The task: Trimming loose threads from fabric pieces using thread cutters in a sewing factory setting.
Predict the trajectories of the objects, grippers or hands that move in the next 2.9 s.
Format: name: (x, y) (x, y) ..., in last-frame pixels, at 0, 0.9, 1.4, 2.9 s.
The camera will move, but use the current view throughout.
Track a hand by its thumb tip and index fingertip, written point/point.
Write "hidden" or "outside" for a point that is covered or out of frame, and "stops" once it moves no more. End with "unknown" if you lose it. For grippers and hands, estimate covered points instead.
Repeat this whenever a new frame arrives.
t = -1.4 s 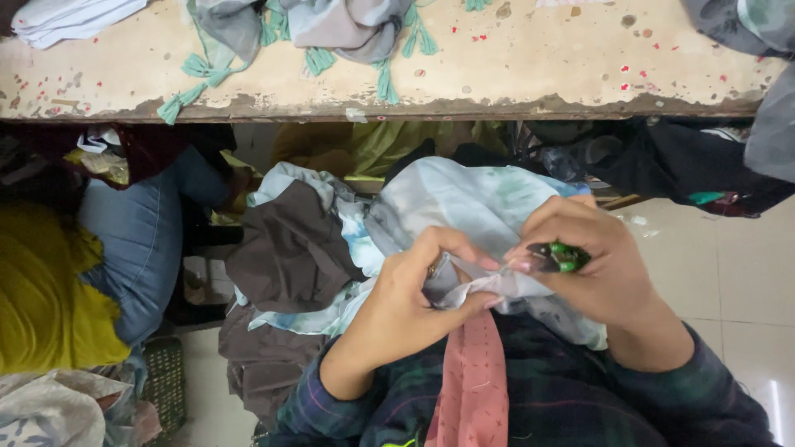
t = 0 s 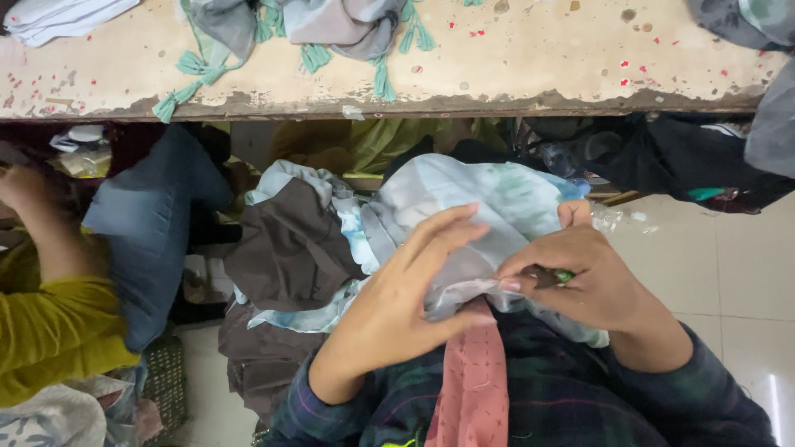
green-handled thread cutter: (549, 277) (684, 211) hidden (728, 252)
blue, green and grey tie-dye fabric: (484, 223) (498, 236) (486, 241) (461, 260)
left hand: (491, 317)/(489, 230) (451, 297)/(471, 279) (390, 301)/(396, 279) (271, 222)/(228, 197)
right hand: (505, 280)/(501, 289) (626, 187)/(623, 195) (735, 174)/(762, 195) (684, 248)/(671, 253)

